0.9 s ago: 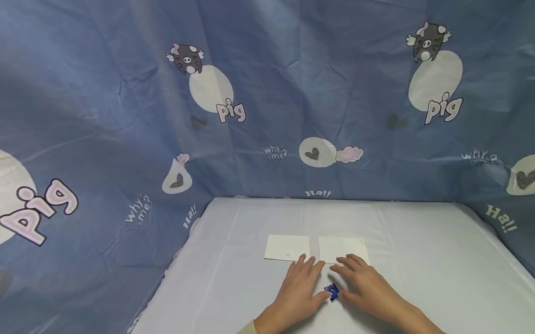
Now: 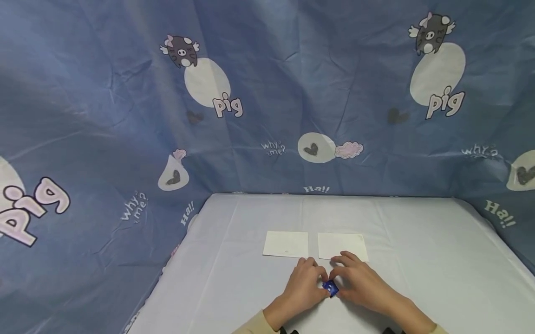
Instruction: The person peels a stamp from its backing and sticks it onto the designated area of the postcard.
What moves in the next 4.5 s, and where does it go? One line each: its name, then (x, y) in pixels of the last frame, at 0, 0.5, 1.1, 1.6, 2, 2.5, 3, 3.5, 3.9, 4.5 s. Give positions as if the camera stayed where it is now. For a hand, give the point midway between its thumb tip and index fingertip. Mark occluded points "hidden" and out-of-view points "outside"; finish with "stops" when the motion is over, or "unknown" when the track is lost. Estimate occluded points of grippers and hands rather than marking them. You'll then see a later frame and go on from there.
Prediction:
blue stamp with white markings: (331, 289) (332, 288) (332, 289) (329, 277) (331, 272) (328, 273) (328, 269) stops
left hand: (323, 289) (323, 290) (324, 283) (322, 268) stops
right hand: (327, 289) (328, 289) (329, 285) (327, 273) (328, 267) (325, 274) (321, 274) stops

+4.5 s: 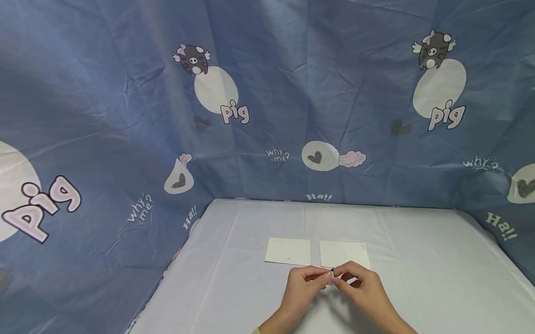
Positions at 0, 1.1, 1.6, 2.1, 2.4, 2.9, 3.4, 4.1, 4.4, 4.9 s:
blue stamp with white markings: (332, 273) (332, 276) (333, 277) (333, 280) (332, 275) (337, 270) (342, 269) (351, 252) (350, 246) (363, 241)
white stamp backing paper: hidden hidden (328, 276) (328, 275) (326, 273) (333, 286) (331, 292) (329, 300) stops
left hand: (326, 273) (324, 274) (324, 273) (323, 273) (322, 271) (324, 281) (324, 278) (320, 247) (316, 239) (322, 248)
right hand: (326, 277) (324, 273) (324, 274) (330, 275) (332, 273) (336, 268) (339, 265) (346, 249) (346, 243) (360, 239)

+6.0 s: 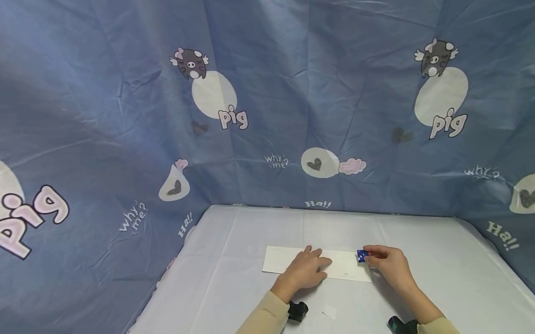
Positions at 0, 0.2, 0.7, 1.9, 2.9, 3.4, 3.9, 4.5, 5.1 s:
right hand: (359, 254) (358, 255) (357, 258) (354, 260) (359, 251) (348, 268) (347, 270) (349, 275) (339, 269)

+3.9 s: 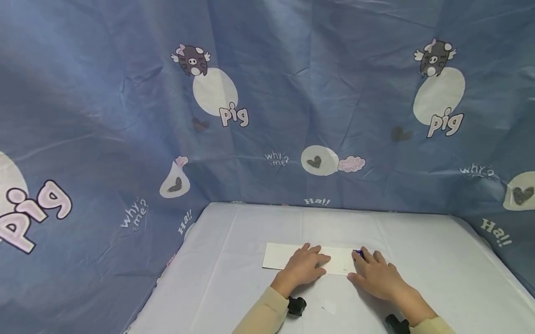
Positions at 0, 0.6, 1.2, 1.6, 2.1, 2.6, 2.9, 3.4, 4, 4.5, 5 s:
dark blue stamp: hidden hidden (296, 307) (296, 307) (296, 307) (296, 307) (296, 306) (296, 306) (298, 299) (301, 287) (301, 287)
left hand: (323, 265) (321, 264) (311, 254) (296, 268) (292, 284) (291, 302) (288, 307) (288, 308) (292, 301) (292, 286) (293, 287)
right hand: (345, 266) (347, 271) (338, 265) (324, 270) (310, 287) (301, 296) (296, 301) (295, 309) (295, 299) (299, 291) (297, 291)

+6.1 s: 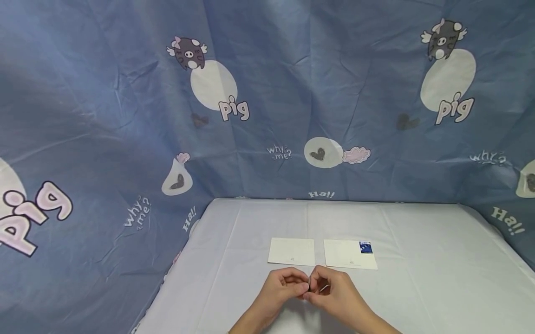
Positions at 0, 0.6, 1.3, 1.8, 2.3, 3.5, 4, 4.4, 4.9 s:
dark blue stamp: (309, 284) (308, 280) (308, 277) (307, 276) (308, 274) (312, 268) stops
white stamp backing paper: hidden hidden hidden (305, 280) (304, 278) (315, 307) (304, 296) (306, 297) (312, 300)
left hand: (303, 283) (303, 283) (301, 283) (300, 281) (298, 280) (307, 305) (300, 281) (299, 270) (299, 271)
right hand: (302, 293) (302, 289) (304, 286) (304, 285) (304, 282) (312, 271) (312, 272) (309, 273) (305, 273)

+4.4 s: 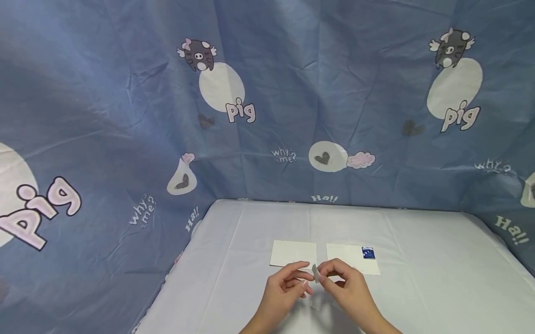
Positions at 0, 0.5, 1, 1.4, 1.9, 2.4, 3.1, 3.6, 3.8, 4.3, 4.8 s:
dark blue stamp: (315, 273) (314, 272) (311, 275) (311, 280) (310, 283) (307, 275) (313, 259) (312, 247) (311, 241) (311, 244) (309, 247)
left hand: (303, 273) (303, 274) (302, 272) (303, 279) (301, 279) (300, 271) (273, 252) (269, 244) (270, 247) (273, 252) (273, 254)
right hand: (313, 276) (309, 276) (306, 276) (306, 277) (305, 280) (304, 275) (310, 259) (307, 245) (307, 240) (307, 241) (305, 244)

